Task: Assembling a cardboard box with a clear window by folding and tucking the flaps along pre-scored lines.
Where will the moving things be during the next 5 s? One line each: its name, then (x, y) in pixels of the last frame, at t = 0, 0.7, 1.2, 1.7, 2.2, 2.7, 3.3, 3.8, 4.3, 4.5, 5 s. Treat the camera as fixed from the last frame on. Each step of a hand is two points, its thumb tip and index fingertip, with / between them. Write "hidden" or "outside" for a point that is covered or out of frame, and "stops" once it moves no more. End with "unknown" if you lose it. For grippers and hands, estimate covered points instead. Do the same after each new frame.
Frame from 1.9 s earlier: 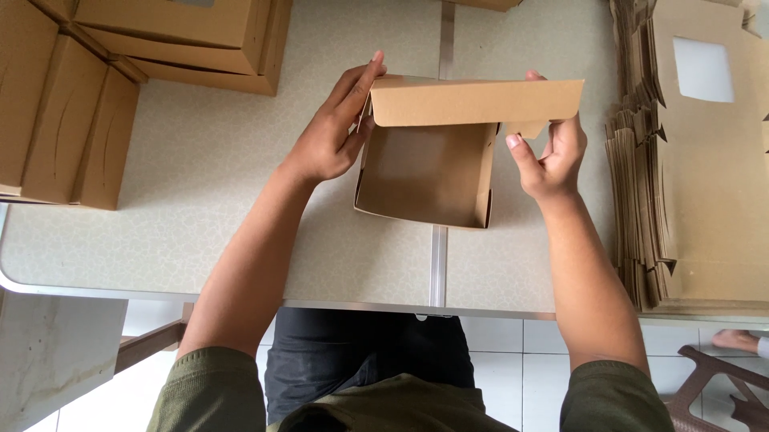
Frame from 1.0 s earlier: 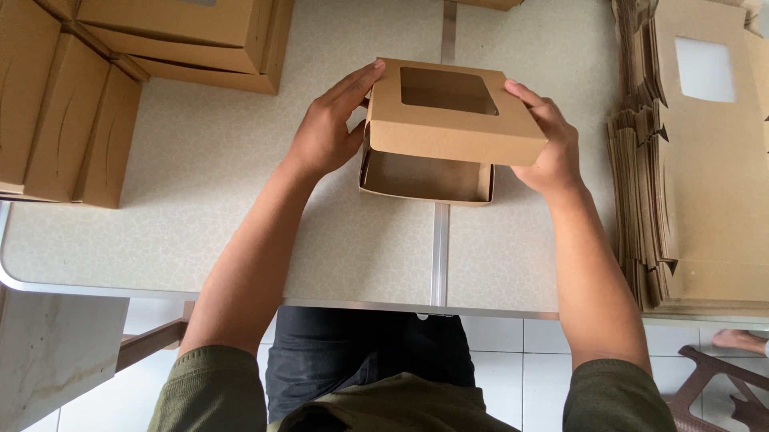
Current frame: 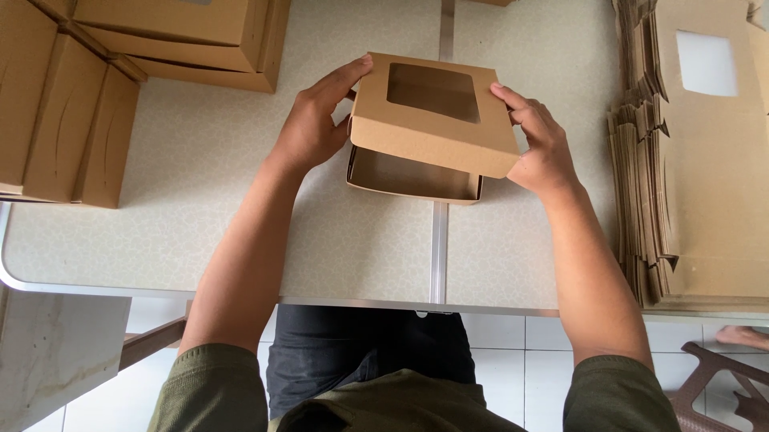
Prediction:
brown cardboard box with clear window: (429, 126) (427, 126) (429, 126) (477, 124) (475, 135) (474, 137) stops
left hand: (362, 112)/(369, 62) (374, 128)/(370, 63) (371, 120)/(366, 60) (381, 136)/(396, 88) (387, 122)/(401, 98) (382, 141)/(401, 90) (394, 164)/(400, 88) (406, 172)/(431, 120) (412, 164)/(420, 106) (388, 163)/(419, 110) (413, 220)/(411, 98)
right hand: (482, 140)/(502, 121) (478, 150)/(510, 122) (484, 148)/(501, 105) (529, 95)/(535, 62) (526, 99)/(535, 64) (523, 103)/(535, 68) (518, 103)/(534, 69) (518, 108)/(534, 76) (518, 118)/(532, 78) (516, 122)/(530, 80) (516, 121)/(521, 85)

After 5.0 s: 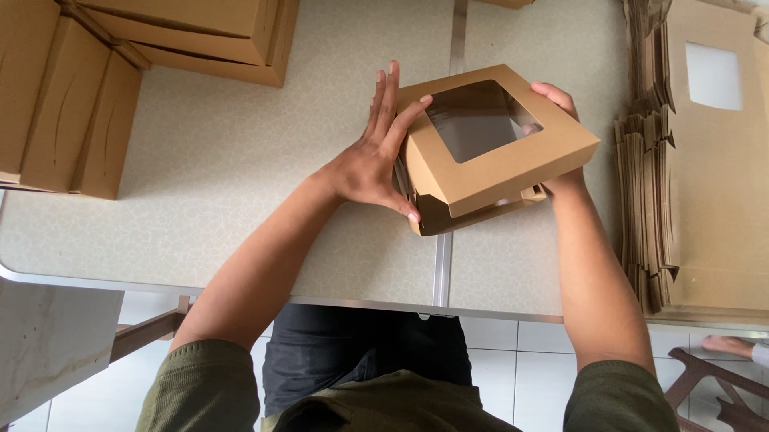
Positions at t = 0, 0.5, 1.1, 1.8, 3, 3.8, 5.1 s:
brown cardboard box with clear window: (485, 144) (482, 143) (479, 145) (481, 138) (471, 127) (468, 122) (469, 120)
left hand: (422, 223)/(428, 98) (424, 218)/(424, 115) (434, 215)/(422, 101) (425, 195)/(426, 116) (405, 165)/(416, 97) (401, 139)/(402, 74) (396, 147)/(407, 83)

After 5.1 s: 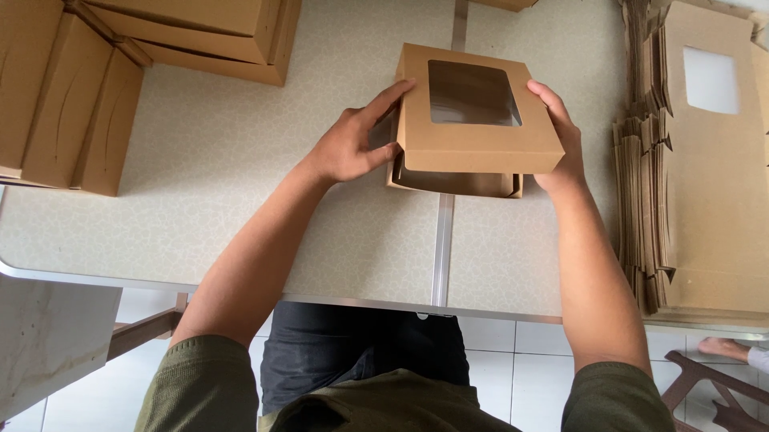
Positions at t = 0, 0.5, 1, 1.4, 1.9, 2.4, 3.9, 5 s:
brown cardboard box with clear window: (470, 120) (469, 118) (477, 119) (485, 121) (482, 124) (472, 119) (435, 93) (438, 96)
left hand: (397, 145)/(408, 82) (397, 143)/(406, 85) (402, 162)/(413, 90) (417, 171)/(419, 85) (417, 171)/(419, 97) (414, 199)/(409, 87) (373, 125)/(367, 44) (377, 120)/(375, 54)
right hand: (519, 129)/(531, 85) (519, 128)/(532, 86) (522, 127)/(539, 81) (518, 123)/(535, 77) (519, 122)/(533, 81) (516, 126)/(532, 84) (471, 132)/(500, 102) (447, 167)/(468, 113)

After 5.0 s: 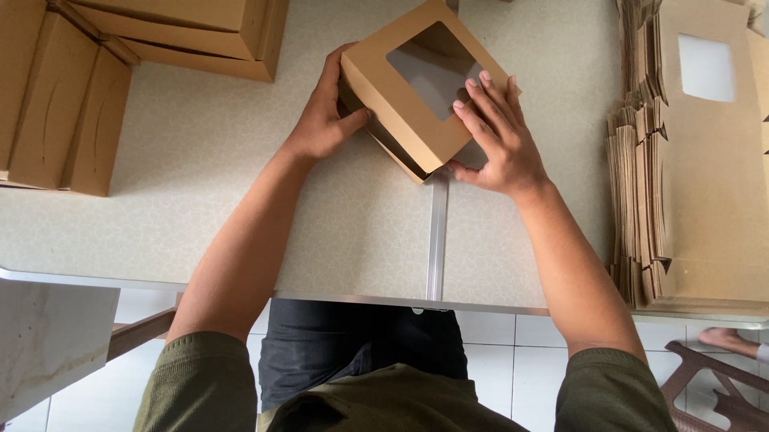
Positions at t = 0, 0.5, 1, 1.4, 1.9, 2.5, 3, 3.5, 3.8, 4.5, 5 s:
brown cardboard box with clear window: (427, 88) (429, 88) (435, 87) (458, 83) (452, 83) (451, 80) (426, 84) (409, 109) stops
left hand: (366, 113)/(362, 46) (355, 103)/(360, 50) (348, 79)/(345, 31) (384, 133)/(400, 93) (388, 142)/(403, 112) (411, 159)/(410, 122) (395, 119)/(369, 134) (396, 126)/(374, 135) (416, 195)/(417, 129) (424, 183)/(425, 115) (407, 91)/(391, 44)
right hand: (439, 160)/(458, 104) (429, 190)/(452, 103) (445, 177)/(454, 117) (519, 141)/(495, 107) (509, 138)/(493, 105) (478, 136)/(491, 120) (440, 155)/(455, 141) (432, 179)/(445, 172) (428, 176)/(444, 174) (434, 142)/(437, 142) (419, 92)/(435, 51)

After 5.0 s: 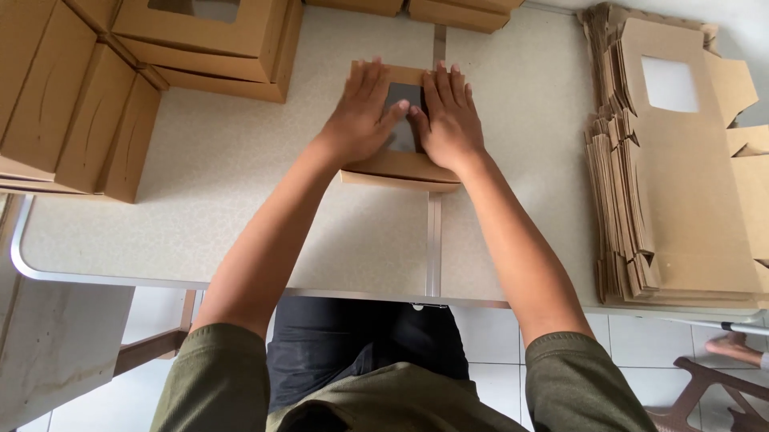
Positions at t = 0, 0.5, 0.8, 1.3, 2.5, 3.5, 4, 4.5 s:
brown cardboard box with clear window: (404, 125) (404, 125) (405, 124) (404, 127) (403, 134) (419, 113) (427, 131) (426, 128)
left hand: (402, 105)/(388, 68) (391, 79)/(384, 68) (385, 66)/(387, 70) (386, 66)/(387, 69) (378, 71)/(379, 73) (361, 125)/(346, 66) (364, 159)/(361, 91) (368, 157)/(367, 110)
right hand: (413, 107)/(426, 73) (424, 99)/(432, 66) (430, 74)/(431, 70) (390, 66)/(393, 71) (450, 77)/(450, 86) (463, 145)/(496, 98) (474, 164)/(496, 126) (432, 100)/(425, 85)

